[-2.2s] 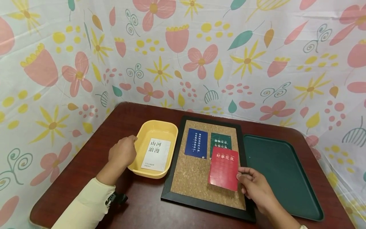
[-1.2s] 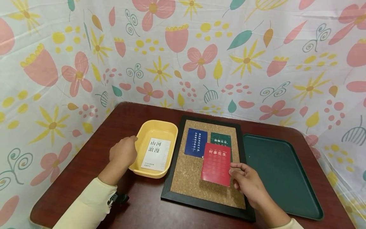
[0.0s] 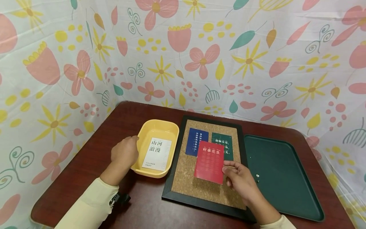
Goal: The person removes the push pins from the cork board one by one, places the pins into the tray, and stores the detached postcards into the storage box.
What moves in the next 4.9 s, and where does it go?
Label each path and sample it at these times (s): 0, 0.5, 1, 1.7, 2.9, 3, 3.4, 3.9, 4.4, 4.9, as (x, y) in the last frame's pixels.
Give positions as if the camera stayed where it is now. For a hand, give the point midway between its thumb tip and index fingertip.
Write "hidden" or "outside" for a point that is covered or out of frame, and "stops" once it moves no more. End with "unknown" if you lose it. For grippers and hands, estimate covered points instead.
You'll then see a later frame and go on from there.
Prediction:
red postcard: (209, 162) (206, 161) (201, 161) (197, 160) (190, 159) (190, 159) (187, 159) (185, 158) (181, 157) (178, 157)
right hand: (229, 165) (226, 164) (222, 164) (217, 163) (210, 162) (209, 162) (208, 162) (204, 161) (200, 160) (198, 160)

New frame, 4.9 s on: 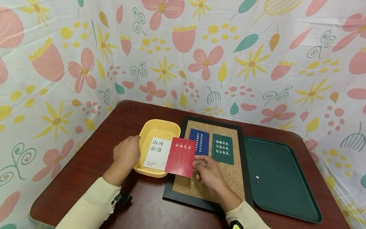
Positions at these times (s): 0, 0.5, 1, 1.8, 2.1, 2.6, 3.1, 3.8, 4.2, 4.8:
red postcard: (181, 157) (178, 156) (175, 155) (171, 156) (167, 152) stops
left hand: (144, 141) (144, 141) (144, 141) (144, 141) (144, 141) (144, 141) (145, 141) (170, 150) (190, 161) (205, 168)
right hand: (199, 160) (197, 159) (194, 159) (189, 158) (188, 159) (190, 160) (197, 161) (205, 161) (212, 161) (219, 160)

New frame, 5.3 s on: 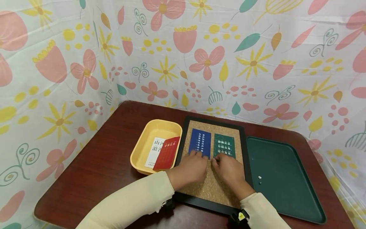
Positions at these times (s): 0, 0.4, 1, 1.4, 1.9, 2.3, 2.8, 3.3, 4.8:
left hand: (211, 166) (214, 166) (222, 166) (222, 167) (223, 167) (223, 167) (222, 167) (222, 166) (220, 170)

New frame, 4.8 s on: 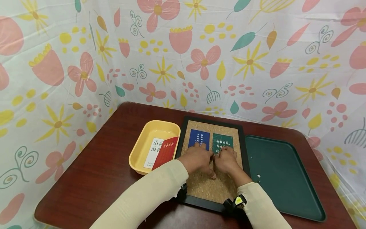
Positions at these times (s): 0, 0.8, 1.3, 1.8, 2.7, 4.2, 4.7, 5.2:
small push pin: hidden hidden hidden hidden hidden (234, 156) (239, 157) (243, 160)
right hand: (222, 158) (220, 161) (218, 161) (218, 161) (224, 163) (241, 158) (245, 159) (250, 160)

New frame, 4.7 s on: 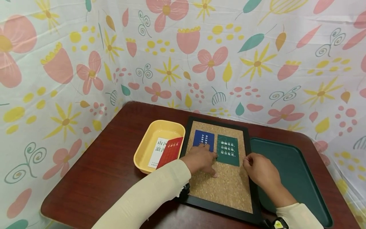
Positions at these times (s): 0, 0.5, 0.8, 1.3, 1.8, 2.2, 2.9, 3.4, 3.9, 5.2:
small push pin: (244, 159) (248, 162) (250, 163) (255, 164) (259, 166) (262, 167) hidden hidden hidden hidden
right hand: (251, 162) (256, 163) (257, 163) (261, 165) (265, 167) (269, 168) (274, 170) (274, 170) (265, 167) (247, 165)

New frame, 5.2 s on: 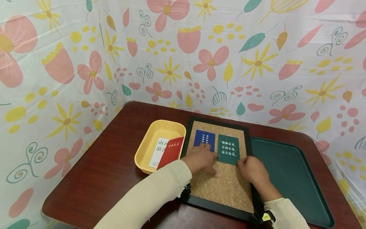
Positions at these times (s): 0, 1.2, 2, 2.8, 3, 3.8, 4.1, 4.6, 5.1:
green postcard: (228, 149) (235, 146) (236, 145) (231, 148) (229, 149) (223, 150) (222, 151) (219, 152) (217, 153)
left hand: (224, 166) (219, 160) (217, 141) (201, 136) (196, 136) (185, 136) (181, 137) (174, 139) (168, 140)
right hand: (248, 165) (250, 160) (251, 160) (246, 163) (245, 163) (240, 164) (238, 165) (235, 167) (233, 169)

